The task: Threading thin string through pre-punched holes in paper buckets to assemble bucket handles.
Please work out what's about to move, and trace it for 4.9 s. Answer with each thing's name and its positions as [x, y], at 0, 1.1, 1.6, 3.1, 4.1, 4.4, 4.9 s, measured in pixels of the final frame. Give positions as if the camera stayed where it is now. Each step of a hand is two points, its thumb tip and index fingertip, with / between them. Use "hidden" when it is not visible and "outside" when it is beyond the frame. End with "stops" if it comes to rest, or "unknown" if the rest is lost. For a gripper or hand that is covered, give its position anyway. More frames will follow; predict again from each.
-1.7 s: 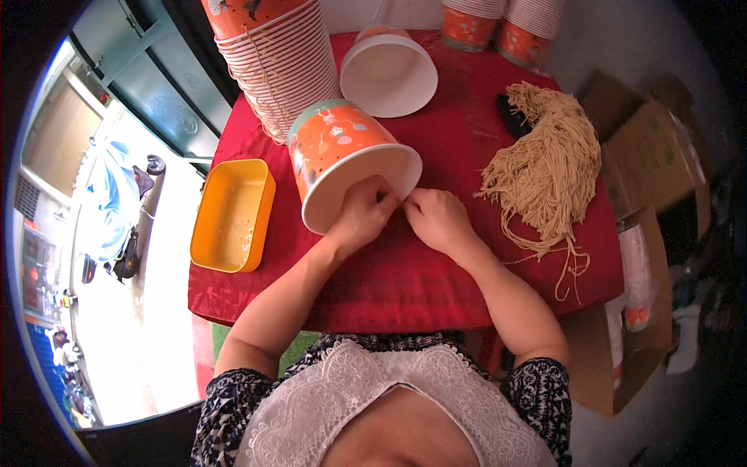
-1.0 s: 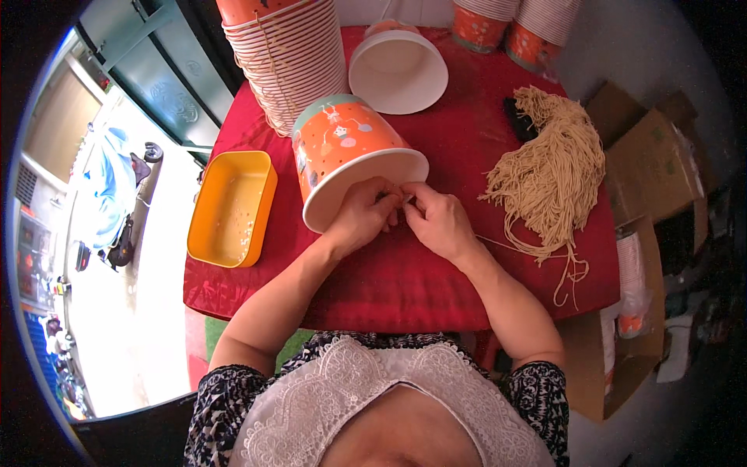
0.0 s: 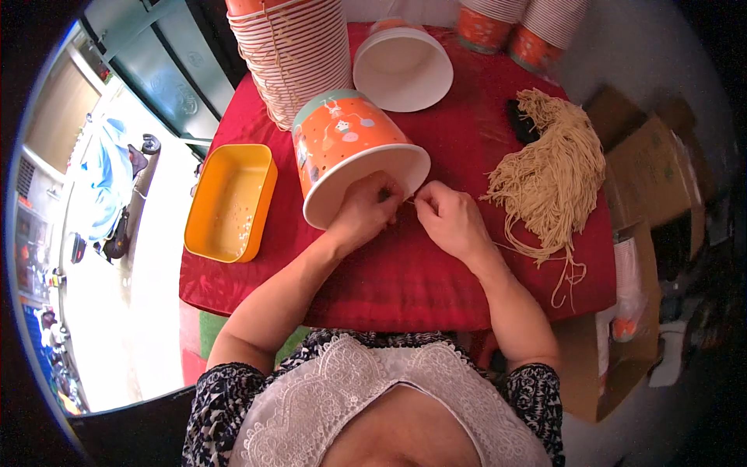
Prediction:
thin beige string: [496, 244] [496, 248] [494, 246] [489, 244] [484, 244] [484, 245] [382, 232]
right hand: [424, 199]/[424, 195] [417, 213]/[421, 210] [415, 199]/[415, 186] [416, 197]/[417, 190] [412, 200]/[416, 195] [410, 208]/[413, 200] [382, 267]/[373, 257]

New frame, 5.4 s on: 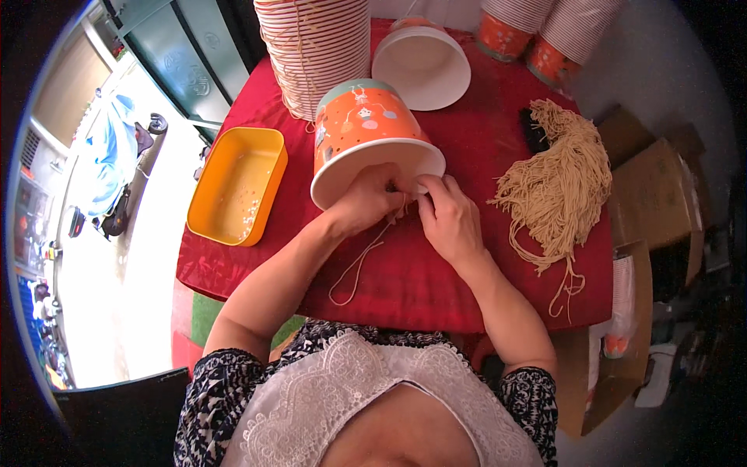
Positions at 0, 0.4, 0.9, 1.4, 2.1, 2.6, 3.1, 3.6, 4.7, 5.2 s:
left hand: [409, 200]/[406, 197] [409, 195]/[406, 196] [407, 196]/[404, 192] [405, 197]/[408, 189] [407, 193]/[401, 185] [409, 198]/[407, 187] [395, 188]/[396, 185] [410, 198]/[402, 204] [412, 204]/[412, 197] [413, 201]/[414, 196]
right hand: [425, 199]/[425, 184] [422, 201]/[420, 187] [423, 199]/[424, 192] [423, 200]/[422, 191] [427, 191]/[419, 174] [421, 195]/[421, 188] [422, 212]/[425, 207] [425, 213]/[428, 207] [435, 195]/[434, 197] [420, 202]/[420, 213]

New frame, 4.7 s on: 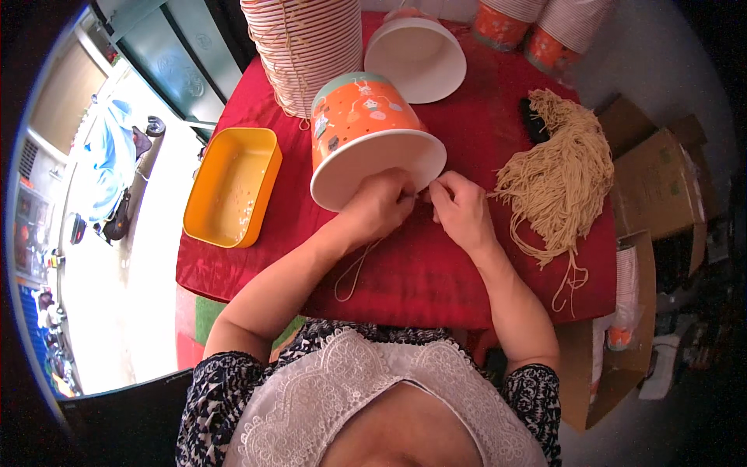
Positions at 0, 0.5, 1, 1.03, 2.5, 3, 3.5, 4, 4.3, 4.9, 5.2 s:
orange patterned paper bucket: [372, 140] [374, 139] [377, 141] [375, 141] [367, 140] [364, 137] [387, 131] [386, 134] [369, 136] [362, 138] [362, 140]
thin beige string: [360, 262] [360, 261] [359, 262] [358, 261] [369, 256] [377, 252] [404, 232] [402, 237] [389, 249] [377, 249] [376, 250]
left hand: [409, 198]/[409, 192] [411, 196]/[412, 190] [415, 197]/[413, 191] [415, 196]/[412, 190] [407, 182]/[401, 188] [408, 188]/[408, 183] [425, 179]/[423, 173] [429, 181]/[428, 175] [416, 186]/[416, 179] [411, 179]/[410, 180] [414, 179]/[409, 182]
right hand: [433, 189]/[432, 191] [417, 197]/[418, 208] [425, 202]/[423, 206] [426, 202]/[423, 206] [410, 192]/[414, 180] [413, 193]/[418, 186] [427, 183]/[428, 175] [433, 186]/[431, 176] [424, 196]/[421, 178] [422, 183]/[420, 179] [419, 186]/[420, 178]

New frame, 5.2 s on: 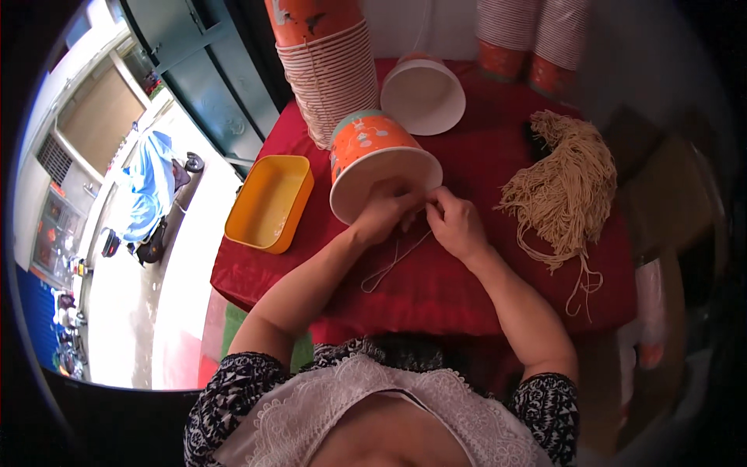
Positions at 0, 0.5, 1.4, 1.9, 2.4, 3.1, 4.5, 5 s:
thin beige string: [394, 262] [397, 261] [399, 265] [399, 267] [399, 266] [398, 266] [405, 261] [442, 210]
left hand: [426, 197]/[423, 201] [422, 194]/[423, 199] [414, 210]/[417, 201] [416, 213]/[415, 205] [415, 210]/[414, 206] [417, 209]/[414, 204] [411, 199]/[408, 201] [416, 241]/[416, 228]
right hand: [431, 204]/[432, 197] [428, 203]/[430, 196] [431, 205]/[431, 201] [427, 205]/[432, 200] [430, 212]/[428, 207] [430, 207]/[428, 204] [436, 202]/[440, 203] [447, 161]/[453, 163]

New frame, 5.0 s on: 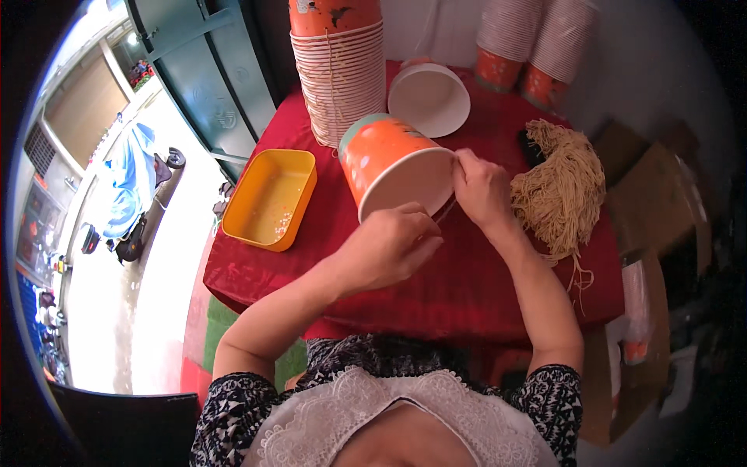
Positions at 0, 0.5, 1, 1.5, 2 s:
orange patterned paper bucket: [397, 168] [393, 190] [393, 176] [383, 190] [383, 190]
thin beige string: [447, 210] [398, 257] [465, 247] [481, 238] [474, 231]
left hand: [429, 239]/[428, 227] [408, 192]/[406, 134] [375, 192]/[374, 134] [406, 259]/[409, 249] [443, 278]/[441, 280]
right hand: [454, 163]/[458, 165] [445, 176]/[442, 153] [502, 317]/[500, 328] [516, 239]/[503, 265] [513, 234]/[501, 246]

